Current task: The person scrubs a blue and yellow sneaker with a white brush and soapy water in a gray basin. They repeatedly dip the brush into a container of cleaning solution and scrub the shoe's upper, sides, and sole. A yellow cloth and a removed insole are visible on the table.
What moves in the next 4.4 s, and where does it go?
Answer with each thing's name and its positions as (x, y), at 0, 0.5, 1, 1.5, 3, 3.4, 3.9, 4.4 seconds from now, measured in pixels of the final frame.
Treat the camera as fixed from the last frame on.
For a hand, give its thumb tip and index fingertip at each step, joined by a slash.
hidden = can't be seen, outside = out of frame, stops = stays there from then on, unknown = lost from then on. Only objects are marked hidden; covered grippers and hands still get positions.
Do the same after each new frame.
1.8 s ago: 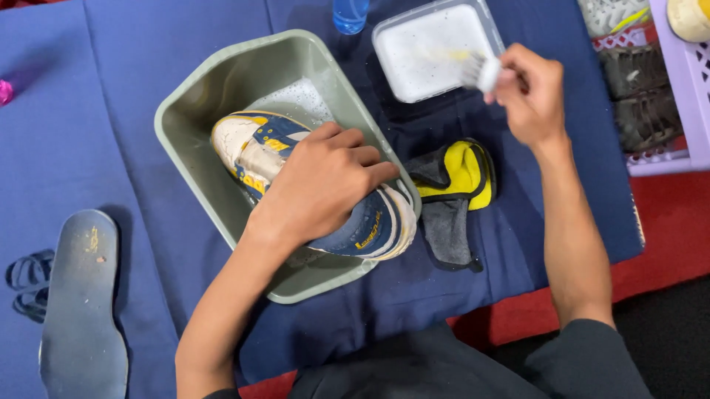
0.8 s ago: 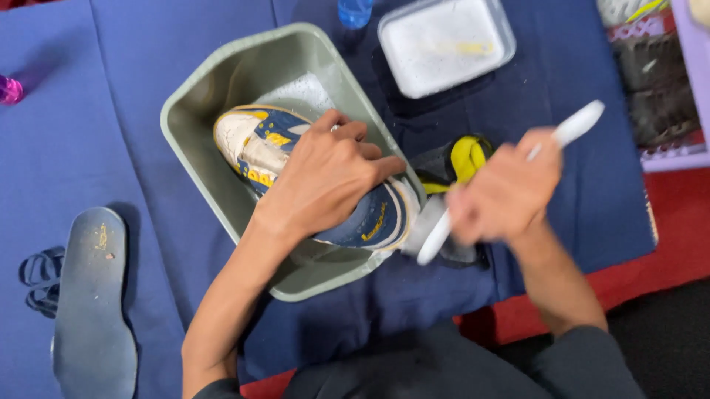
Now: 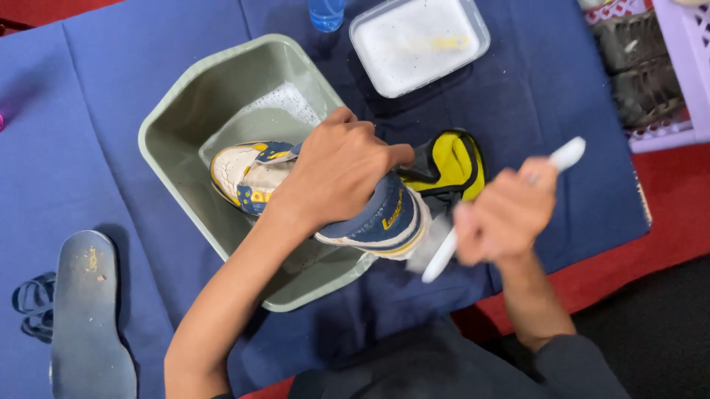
blue and yellow sneaker: (324, 197) (326, 195) (322, 195) (320, 195) (321, 214) (309, 195) (262, 160) (286, 193)
white scrub brush: (499, 212) (510, 203) (516, 207) (488, 204) (457, 224) (452, 194) (454, 186) (428, 204)
gray plastic basin: (272, 172) (272, 172) (272, 172) (272, 172) (277, 182) (274, 180) (226, 147) (240, 147)
left hand: (358, 164)/(405, 160) (354, 163)/(401, 163) (360, 165)/(400, 163) (363, 165)/(403, 163) (377, 198)/(388, 210) (375, 171)/(377, 191) (290, 122)/(307, 143) (345, 167)/(341, 197)
right hand: (472, 198)/(488, 235) (484, 178)/(499, 221) (494, 177)/(502, 220) (456, 186)/(473, 221) (433, 232)/(448, 240) (423, 184)/(446, 203) (437, 161)/(445, 189) (383, 202)/(422, 223)

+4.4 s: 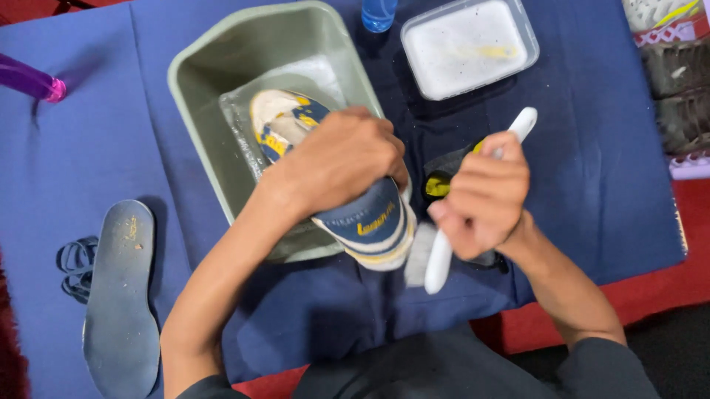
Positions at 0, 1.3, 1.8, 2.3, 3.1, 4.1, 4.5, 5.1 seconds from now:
blue and yellow sneaker: (333, 180) (329, 166) (314, 162) (316, 171) stops
white scrub brush: (475, 203) (460, 150) (445, 134) (427, 148) (424, 152) (429, 183) (423, 135) (416, 171)
gray plastic basin: (288, 133) (302, 138) (298, 140) (302, 148) stops
left hand: (393, 160)/(384, 190) (388, 169)/(365, 180) (372, 155)/(350, 178) (375, 180)/(349, 189) (376, 184)/(352, 188) (375, 179)/(355, 185) (377, 180)/(354, 185) (351, 172)/(341, 181)
right hand: (431, 197)/(464, 221) (419, 144)/(455, 164) (396, 143)/(438, 156) (381, 158)/(421, 167) (380, 158)/(419, 167) (384, 211)/(420, 213) (382, 137)/(420, 149) (375, 187)/(409, 192)

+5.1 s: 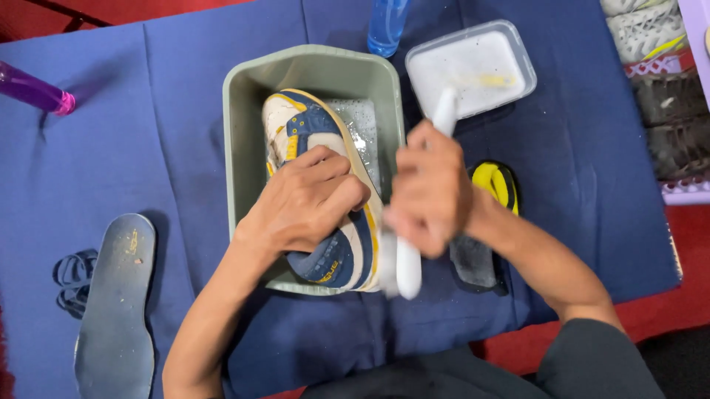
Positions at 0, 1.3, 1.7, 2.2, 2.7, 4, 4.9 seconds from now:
blue and yellow sneaker: (324, 193) (353, 169) (353, 165) (357, 169) (358, 164) (341, 177) (337, 177)
white scrub brush: (424, 195) (509, 194) (516, 189) (528, 195) (530, 192) (529, 160) (540, 146)
gray plastic basin: (315, 168) (321, 160) (320, 158) (320, 170) (325, 169) (315, 197) (313, 197)
left hand: (361, 195)/(349, 202) (403, 131)/(426, 114) (402, 121)/(419, 106) (396, 110)/(411, 115) (417, 130)/(434, 115) (386, 126)/(364, 119) (386, 117)/(376, 111)
right hand: (384, 210)/(415, 215) (473, 188)/(495, 208) (477, 186)/(495, 203) (501, 186)/(505, 211) (491, 176)/(504, 203) (489, 138)/(499, 164) (498, 116)/(508, 158)

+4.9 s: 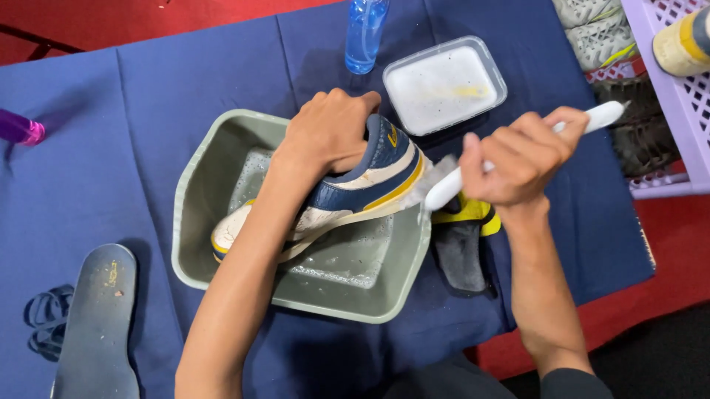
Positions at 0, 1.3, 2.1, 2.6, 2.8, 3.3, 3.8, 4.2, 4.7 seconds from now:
white scrub brush: (518, 156) (485, 152) (482, 174) (510, 156) (473, 182) (485, 183) (515, 163) (484, 188) (489, 166)
left hand: (369, 134)/(359, 128) (376, 142)/(382, 121) (380, 142)/(379, 124) (386, 140)/(375, 129) (372, 141)/(377, 122) (366, 138)/(377, 119) (374, 139)/(374, 126) (382, 141)/(370, 137) (382, 142)/(366, 141)
right hand: (476, 129)/(489, 168) (438, 149)/(462, 172) (419, 180)/(441, 202) (455, 151)/(476, 176) (423, 182)/(436, 208) (435, 183)/(442, 210) (475, 144)/(487, 171) (442, 174)/(450, 201) (463, 141)/(470, 171)

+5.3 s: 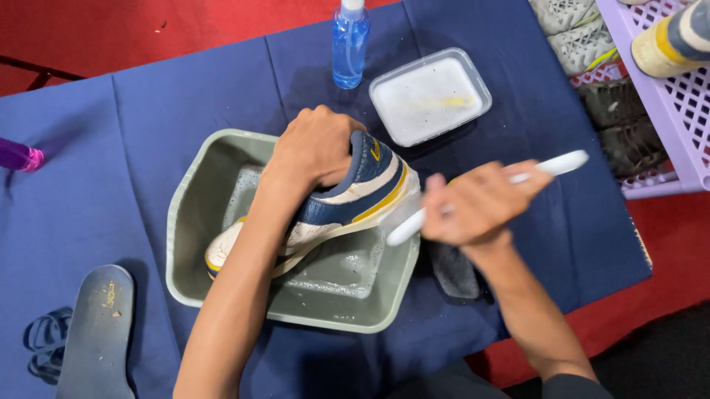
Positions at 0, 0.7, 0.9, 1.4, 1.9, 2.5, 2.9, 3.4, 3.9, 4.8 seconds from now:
blue and yellow sneaker: (315, 206) (315, 204) (315, 205) (316, 205) (316, 205) (315, 205) (333, 203) (338, 215) stops
white scrub brush: (481, 197) (468, 199) (479, 181) (489, 165) (469, 177) (466, 149) (517, 143) (477, 191) (492, 181) (493, 219)
left hand: (368, 152)/(356, 151) (363, 152)/(354, 154) (363, 149)/(354, 152) (355, 150)/(353, 156) (355, 154)/(354, 159) (352, 154)/(354, 155) (364, 173)/(373, 163) (384, 203)/(375, 191) (395, 209)/(380, 197) (393, 207)/(380, 196)
right hand: (446, 175)/(448, 208) (425, 183)/(438, 212) (446, 155)/(449, 186) (456, 134)/(471, 166) (435, 153)/(449, 185) (434, 125)/(454, 154) (493, 111)/(510, 143) (428, 214)/(465, 211) (461, 177)/(480, 198) (451, 227)/(471, 245)

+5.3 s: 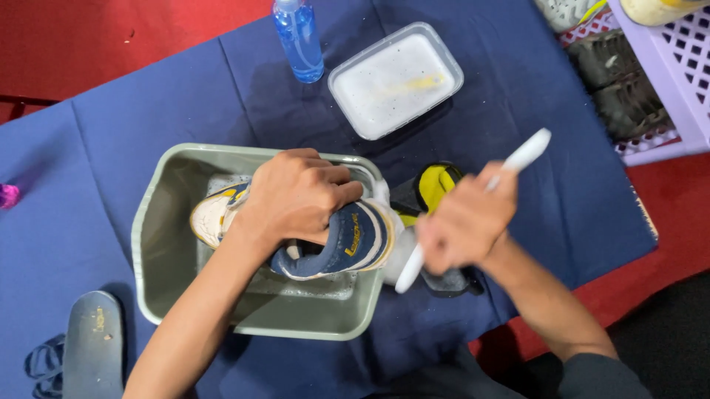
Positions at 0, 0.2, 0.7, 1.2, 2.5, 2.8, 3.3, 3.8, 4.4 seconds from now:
blue and yellow sneaker: (295, 231) (298, 230) (299, 235) (297, 241) (311, 254) (313, 253) (310, 253) stops
white scrub brush: (468, 212) (481, 184) (466, 196) (453, 212) (437, 224) (433, 206) (433, 216) (435, 224) (431, 210)
gray plastic basin: (261, 242) (261, 242) (261, 242) (261, 242) (277, 249) stops
left hand: (350, 210)/(340, 201) (353, 206)/(340, 200) (355, 213)/(338, 209) (354, 226)/(338, 223) (361, 242)/(359, 239) (363, 238)/(360, 240) (363, 251)/(358, 239) (364, 239)/(354, 242) (353, 240)/(353, 240)
right hand: (424, 220)/(444, 237) (441, 180)/(468, 204) (429, 202)/(453, 219) (420, 223)/(443, 237) (406, 238)/(431, 244) (404, 206)/(427, 217) (405, 219)/(430, 228) (406, 231)/(430, 239) (402, 205)/(429, 220)

